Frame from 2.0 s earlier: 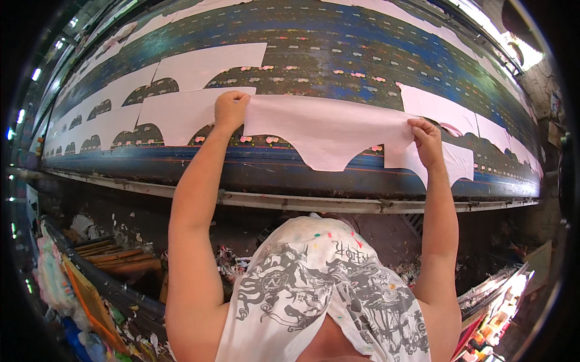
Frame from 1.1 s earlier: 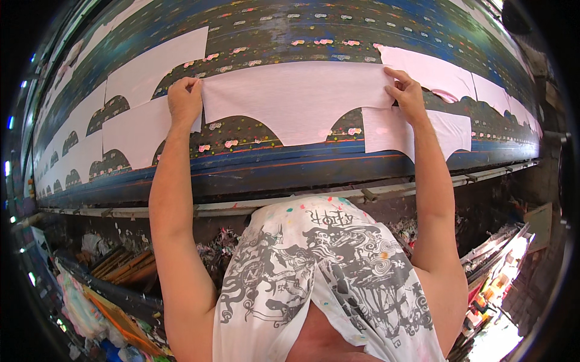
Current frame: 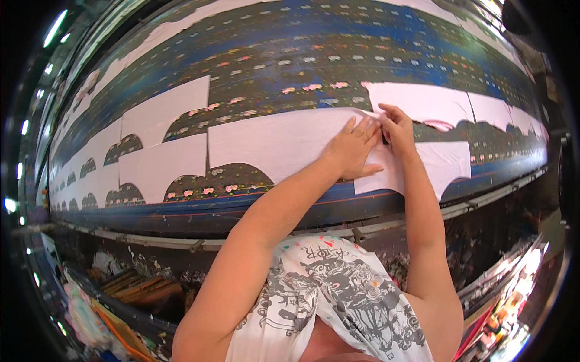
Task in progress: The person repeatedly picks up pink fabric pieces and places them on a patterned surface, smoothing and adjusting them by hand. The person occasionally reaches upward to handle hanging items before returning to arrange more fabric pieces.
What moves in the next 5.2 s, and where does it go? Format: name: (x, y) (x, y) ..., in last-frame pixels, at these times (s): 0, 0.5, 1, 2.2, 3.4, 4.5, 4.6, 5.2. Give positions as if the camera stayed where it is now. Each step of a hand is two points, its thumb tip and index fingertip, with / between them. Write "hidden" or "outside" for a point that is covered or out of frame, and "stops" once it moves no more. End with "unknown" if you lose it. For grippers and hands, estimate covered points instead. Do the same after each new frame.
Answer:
pink fabric piece: (435, 165) (435, 165) (435, 165) (439, 187) (287, 157) (293, 84) (292, 82) (281, 79)
left hand: (377, 166)/(375, 128) (270, 147)/(252, 120) (264, 144)/(249, 121) (472, 198)/(468, 192) (181, 135)/(184, 129) (205, 75)/(204, 80) (206, 74)/(204, 79) (347, 92)/(329, 61)
right hand: (380, 117)/(377, 106) (365, 119)/(363, 108) (347, 118)/(359, 98) (472, 171)/(472, 169) (397, 143)/(397, 142) (362, 68)/(357, 55) stops

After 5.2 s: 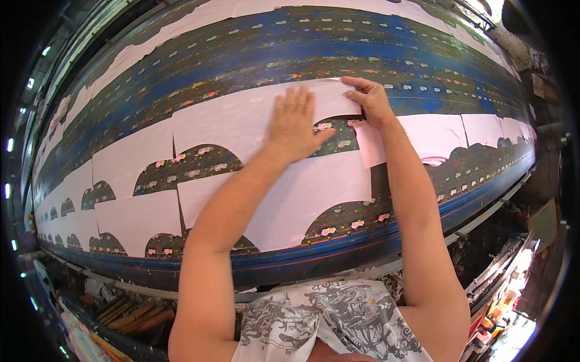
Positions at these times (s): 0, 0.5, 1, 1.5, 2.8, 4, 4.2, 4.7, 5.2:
pink fabric piece: (254, 118) (241, 121) (264, 117) stops
pink fabric piece: (430, 136) (430, 136) (430, 136) (430, 136) (430, 136) (462, 160) (491, 158) (499, 184) (487, 174)
left hand: (330, 129)/(309, 91) (308, 117)/(289, 82) (330, 211)/(325, 173) (354, 198)/(356, 163) (346, 207)/(345, 172) (387, 114)/(390, 109) (434, 125)/(440, 119) (472, 175)/(467, 176) (468, 183)/(473, 170)
right hand: (346, 94)/(341, 80) (345, 86)/(340, 82) (383, 185)/(376, 180) (365, 298)/(364, 296) (462, 164)/(463, 161) (498, 170)/(497, 156) (515, 175)/(513, 172) (517, 169)/(517, 164) (497, 157)/(497, 159)

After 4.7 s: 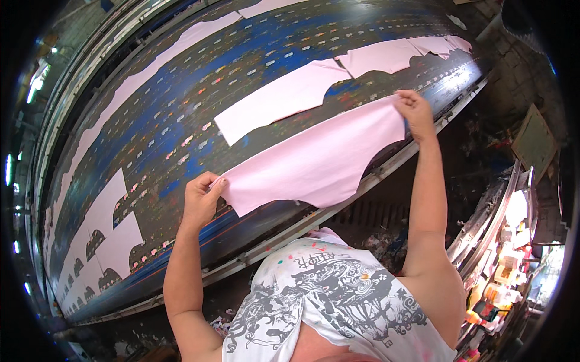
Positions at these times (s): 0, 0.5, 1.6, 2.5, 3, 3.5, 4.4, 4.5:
pink fabric piece: (317, 158) (320, 147) (301, 184) (182, 252) (185, 204) (183, 198) stops
left hand: (227, 182)/(225, 185) (272, 181)/(271, 161) (268, 163)/(269, 146) (135, 251)/(139, 249) (142, 210)/(141, 213) (136, 209)/(136, 211) (261, 175)/(243, 145) (264, 166)/(250, 137)
right hand: (395, 103)/(394, 96) (365, 106)/(370, 108) (355, 218)/(362, 210) (268, 178)/(267, 175) (256, 153)/(248, 136) (251, 147)/(244, 132) (230, 168)/(221, 140) (229, 179)/(214, 155)

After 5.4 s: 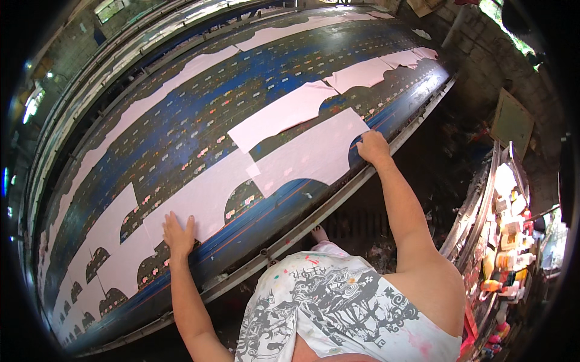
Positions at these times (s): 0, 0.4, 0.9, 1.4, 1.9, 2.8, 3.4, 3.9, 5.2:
pink fabric piece: (313, 154) (319, 150) (333, 146) (224, 198) (184, 259) (186, 171) (185, 165) (173, 165) (175, 163)
left hand: (192, 219)/(170, 210) (309, 165)/(297, 143) (359, 140)/(356, 141) (177, 204)/(172, 185) (122, 258)/(121, 251) (137, 188)/(136, 191) (132, 186)/(132, 188) (218, 154)/(196, 138) (243, 213)/(223, 189)
right hand: (359, 144)/(364, 140) (352, 132)/(358, 133) (349, 121)/(345, 119) (299, 196)/(293, 194) (272, 224)/(272, 220) (238, 132)/(232, 121) (229, 123)/(223, 114) (229, 125)/(223, 115) (285, 185)/(292, 182)

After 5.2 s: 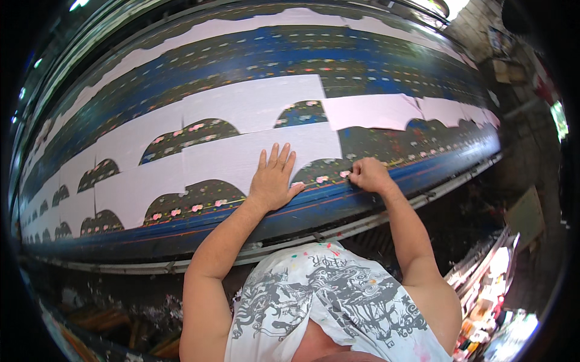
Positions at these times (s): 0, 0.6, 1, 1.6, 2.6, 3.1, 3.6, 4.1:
pink fabric piece: (373, 110) (373, 110) (373, 110) (379, 111) (424, 166) (467, 159) (454, 153) (433, 152)
left hand: (302, 186)/(292, 153) (339, 169)/(337, 137) (346, 168)/(340, 137) (329, 162)/(310, 141) (375, 127)/(378, 123) (426, 151)/(427, 148) (422, 145)/(419, 145) (361, 151)/(343, 137)
right hand: (352, 177)/(358, 177) (396, 182)/(398, 182) (410, 159)/(414, 172) (411, 114)/(409, 110) (453, 180)/(452, 175) (484, 165)/(483, 163) (468, 140)/(467, 141) (466, 137)/(463, 136)

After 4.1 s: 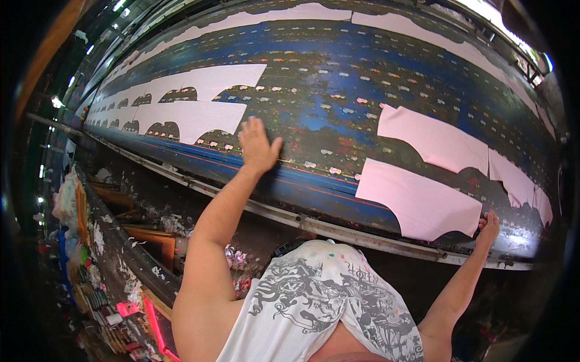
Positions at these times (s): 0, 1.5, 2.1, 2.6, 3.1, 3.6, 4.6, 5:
pink fabric piece: (419, 199) (424, 206) (429, 207) (403, 229) (288, 200) (312, 146) (316, 140) (321, 139)
left hand: (279, 139)/(256, 118) (399, 213)/(412, 188) (405, 200)/(416, 176) (343, 173)/(348, 170) (223, 149)/(225, 147) (252, 110)/(251, 108) (252, 101)/(253, 97) (300, 133)/(295, 106)
right hand: (491, 210)/(490, 208) (476, 208)/(476, 211) (448, 227)/(450, 228) (468, 288)/(478, 279) (396, 240)/(406, 242) (391, 165)/(398, 149) (392, 149)/(397, 132) (387, 151)/(392, 133)

